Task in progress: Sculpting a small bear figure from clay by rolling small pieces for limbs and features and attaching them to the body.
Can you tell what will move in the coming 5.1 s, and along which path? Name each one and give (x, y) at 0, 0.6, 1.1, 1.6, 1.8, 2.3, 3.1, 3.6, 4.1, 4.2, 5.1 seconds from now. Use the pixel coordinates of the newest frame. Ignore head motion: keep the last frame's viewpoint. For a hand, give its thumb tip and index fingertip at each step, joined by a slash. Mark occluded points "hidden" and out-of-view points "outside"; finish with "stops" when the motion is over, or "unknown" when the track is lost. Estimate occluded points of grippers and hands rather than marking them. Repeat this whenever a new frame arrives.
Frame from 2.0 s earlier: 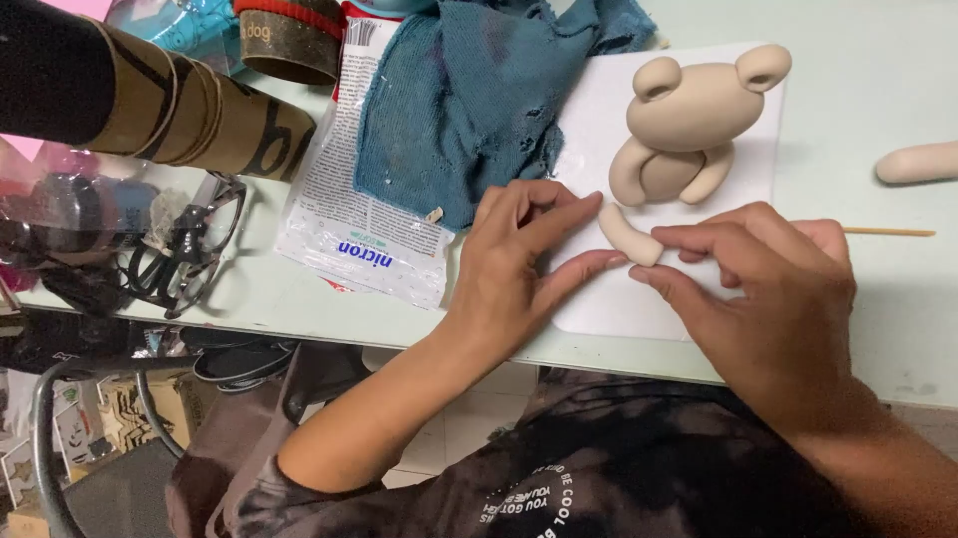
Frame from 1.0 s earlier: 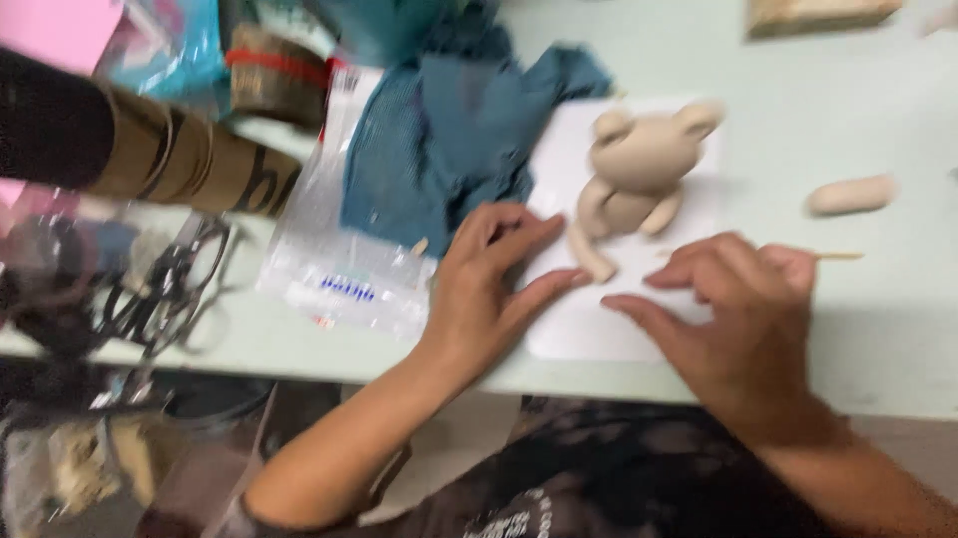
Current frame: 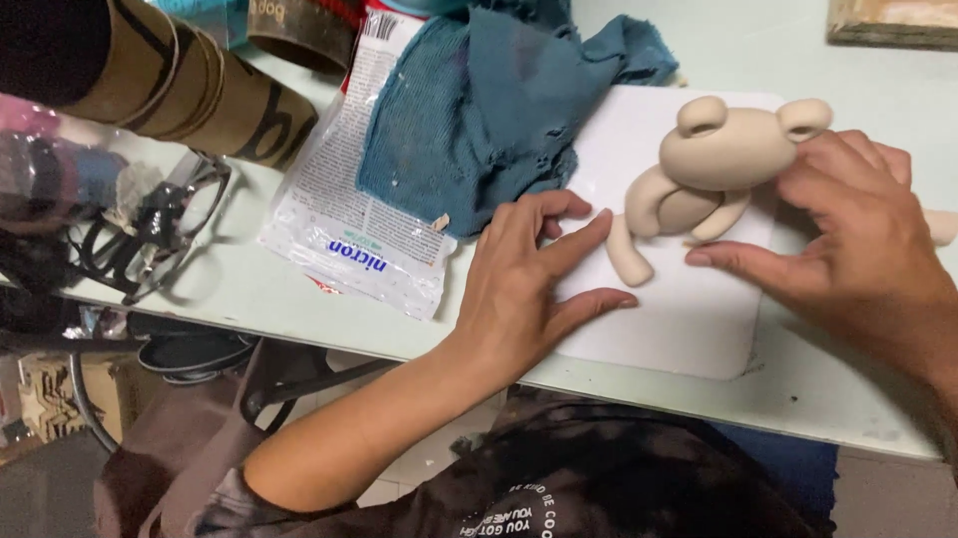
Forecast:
beige clay leg piece: (624, 254) (637, 271) (656, 346) (734, 537) outside outside outside outside (953, 524) (873, 512) outside
thin wooden skewer: (783, 263) (746, 253) (792, 274) stops
left hand: (631, 298)/(609, 217) (629, 301)/(598, 231) (504, 338)/(546, 269) (706, 418)/(736, 313) outside/(801, 361) outside/(919, 300) outside (817, 361)/outside outside outside (829, 369)/outside
right hand: (695, 267)/(754, 213) (743, 264)/(770, 214) (660, 365)/(686, 325) outside outside/(927, 327) outside outside outside outside (948, 446)/(895, 340) outside

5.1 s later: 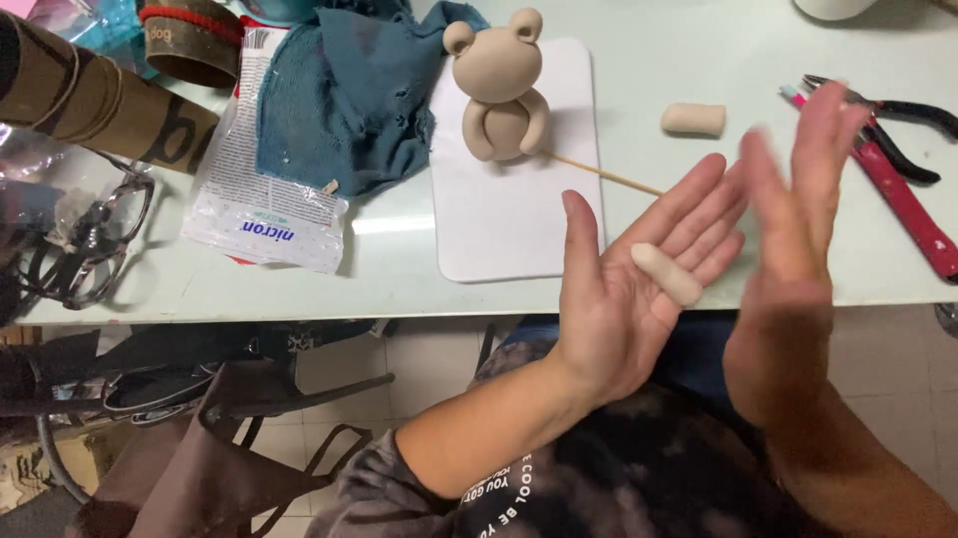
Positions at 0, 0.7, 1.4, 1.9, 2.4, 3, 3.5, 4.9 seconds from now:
beige clay leg piece: (666, 273) (654, 275) (726, 280) (724, 287) (730, 307) (751, 325) (750, 311) (781, 327)
left hand: (568, 195)/(719, 157) (539, 202)/(673, 112) (724, 313)/(728, 239) (733, 322)/(709, 249) (744, 335)/(717, 279) (757, 359)/(726, 266) (747, 338)/(715, 252) (776, 365)/(743, 289)
right hand: (798, 293)/(752, 138) (694, 284)/(683, 248) (779, 270)/(701, 212) (779, 312)/(744, 259) (782, 318)/(766, 278) (792, 334)/(798, 316) (813, 313)/(765, 286) (826, 345)/(809, 314)

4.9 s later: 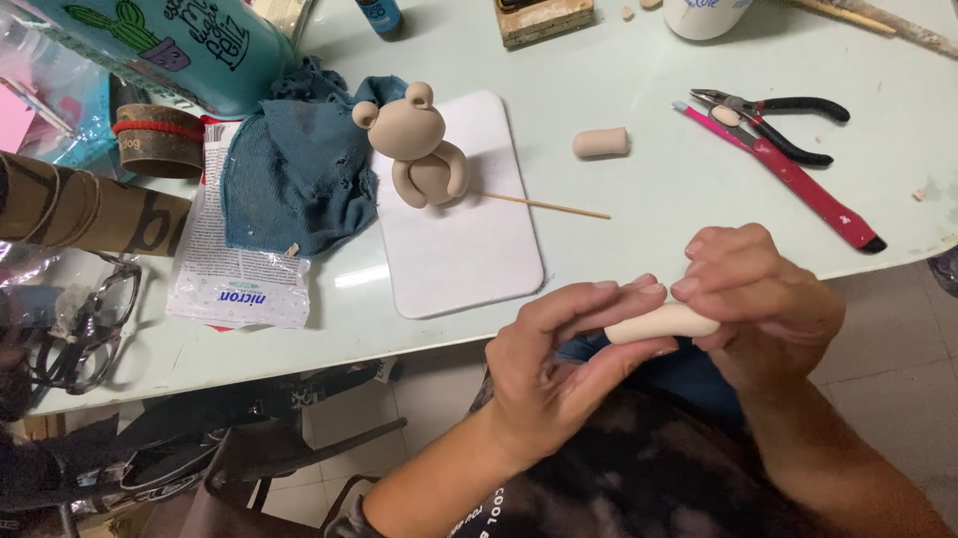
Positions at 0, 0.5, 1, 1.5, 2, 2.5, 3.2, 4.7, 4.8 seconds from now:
beige clay leg piece: (662, 323) (680, 299) (685, 315) (670, 315) (656, 305) (664, 292) (609, 307) (580, 303) (630, 280)
left hand: (655, 357)/(606, 295) (670, 367)/(606, 285) (661, 357)/(634, 315) (649, 367)/(570, 299) (638, 357)/(551, 304) (636, 350)/(591, 293) (638, 348)/(559, 268) (588, 469)/(548, 237) (627, 481)/(587, 257)
right hand: (708, 334)/(698, 308) (726, 315)/(721, 281) (713, 322)/(718, 282) (707, 315)/(714, 288) (714, 319)/(714, 254) (697, 301)/(709, 264) (622, 335)/(618, 269) (687, 419)/(659, 148) (672, 410)/(656, 156)

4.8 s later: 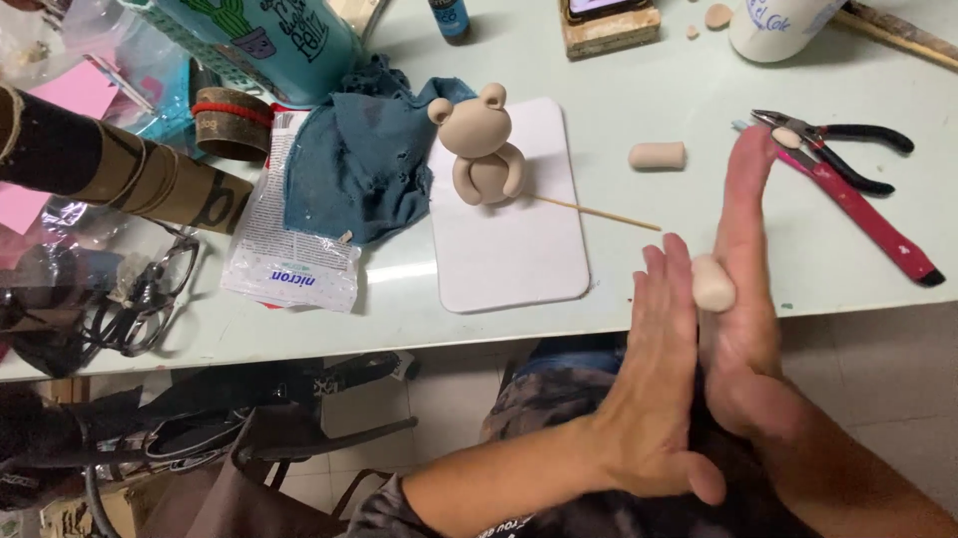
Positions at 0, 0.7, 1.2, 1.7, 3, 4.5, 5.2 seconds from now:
beige clay leg piece: (711, 284) (659, 285) (648, 284) (650, 299) (657, 299) (611, 305) (527, 297)
left hand: (697, 479)/(656, 262) (605, 435)/(635, 248) (589, 299)/(616, 228) (596, 312)/(616, 231) (658, 350)/(629, 316) (601, 325)/(598, 287) (535, 334)/(502, 277)
right hand: (761, 408)/(746, 167) (718, 395)/(740, 165) (649, 319)/(732, 185) (663, 306)/(665, 267) (686, 291)/(687, 265) (633, 273)/(601, 275) (540, 273)/(532, 265)

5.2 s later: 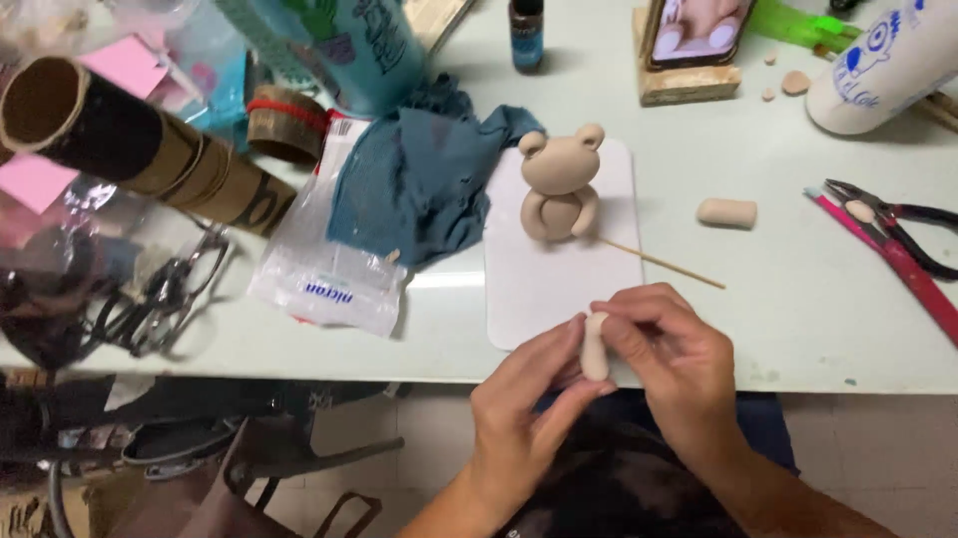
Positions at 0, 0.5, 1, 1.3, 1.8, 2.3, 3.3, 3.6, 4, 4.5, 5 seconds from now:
beige clay leg piece: (596, 345) (543, 305) (522, 277) (527, 271) (529, 267) (517, 253) (515, 250) (516, 252) (516, 244) (517, 244) (528, 249)
left hand: (605, 387)/(577, 324) (540, 325)/(521, 280) (528, 295)/(509, 250) (539, 290)/(518, 247) (536, 287)/(520, 244) (517, 265)/(498, 232) (525, 278)/(498, 227) (524, 276)/(504, 226) (528, 270)/(472, 204) (531, 270)/(462, 205) (536, 296)/(469, 216)
right hand: (609, 320)/(598, 311) (566, 299)/(548, 271) (644, 229)/(694, 140) (704, 124)/(787, 25) (694, 120)/(754, 29) unknown

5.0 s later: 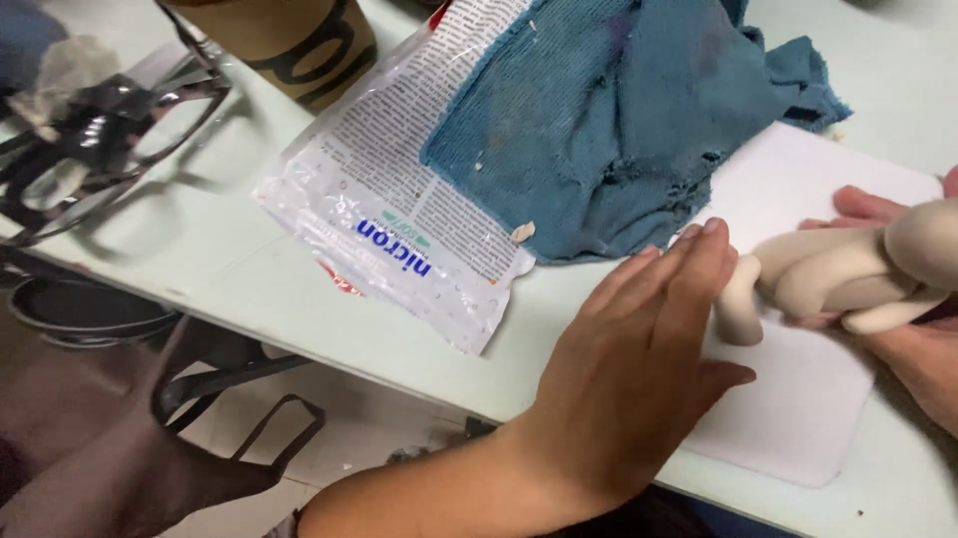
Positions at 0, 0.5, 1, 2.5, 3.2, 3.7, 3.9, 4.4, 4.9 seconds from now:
thin wooden skewer: (882, 385) (882, 385) (882, 385) (882, 385) (882, 385) (882, 385) (882, 385) (855, 335) outside
left hand: (738, 386)/(716, 236) (750, 357)/(713, 219) (750, 363)/(713, 222) (733, 342)/(690, 219) (741, 379)/(697, 225) (767, 375)/(732, 235) (764, 379)/(735, 253) (781, 384)/(767, 296) (790, 402)/(781, 309)
right hand: (807, 311)/(931, 160) (812, 308)/(952, 162) (807, 312)/(923, 178) (792, 315)/(849, 214) (824, 272)/(887, 202) (803, 321)/(844, 238) (844, 329)/(892, 230) (872, 375)/(906, 402) outside

